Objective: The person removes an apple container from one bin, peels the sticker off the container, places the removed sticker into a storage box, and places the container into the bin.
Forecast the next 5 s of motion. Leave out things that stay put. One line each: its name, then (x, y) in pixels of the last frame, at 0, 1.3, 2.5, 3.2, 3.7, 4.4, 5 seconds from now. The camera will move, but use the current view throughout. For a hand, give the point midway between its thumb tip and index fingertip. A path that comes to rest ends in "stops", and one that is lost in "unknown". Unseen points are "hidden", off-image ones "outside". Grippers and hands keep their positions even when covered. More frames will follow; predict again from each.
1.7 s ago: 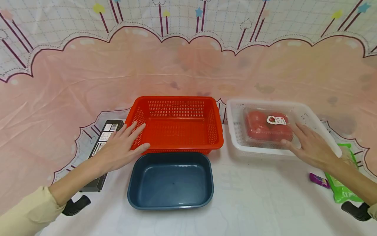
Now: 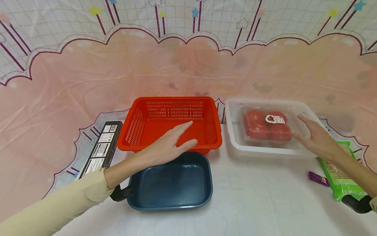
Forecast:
left hand: (190, 132) (217, 130) (247, 126) (249, 118) (250, 116) (239, 123) (234, 128)

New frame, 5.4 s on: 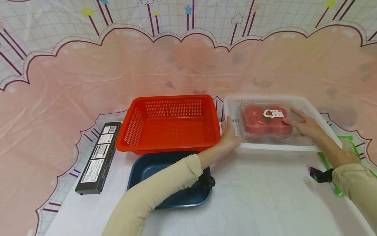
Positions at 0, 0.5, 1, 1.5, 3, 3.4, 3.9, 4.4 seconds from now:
clear plastic container of red fruit: (267, 121) (267, 120) (268, 120) (271, 119) (274, 117) stops
left hand: (230, 127) (229, 127) (230, 127) (230, 128) (229, 127) (231, 126) (230, 120) (237, 108)
right hand: (285, 113) (286, 110) (288, 108) (292, 108) (299, 106) (301, 105) (303, 106) (305, 108)

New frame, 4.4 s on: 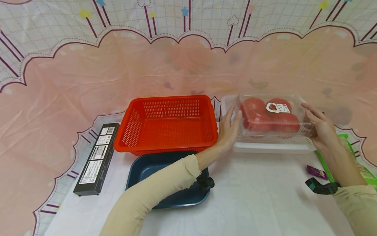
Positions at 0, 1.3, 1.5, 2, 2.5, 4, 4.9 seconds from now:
clear plastic container of red fruit: (272, 116) (281, 150) (286, 161) (282, 183) (279, 187) (274, 186) (274, 186)
left hand: (234, 108) (250, 143) (254, 158) (251, 178) (251, 183) (246, 180) (245, 180)
right hand: (301, 107) (314, 140) (319, 151) (311, 166) (308, 172) (262, 174) (261, 183)

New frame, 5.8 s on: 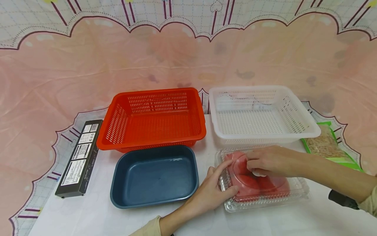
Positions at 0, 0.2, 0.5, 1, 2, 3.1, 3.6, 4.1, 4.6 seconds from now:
right hand: (250, 174) (251, 173) (249, 171) (252, 171) (251, 176) (251, 173) (264, 166) (269, 169) (269, 171)

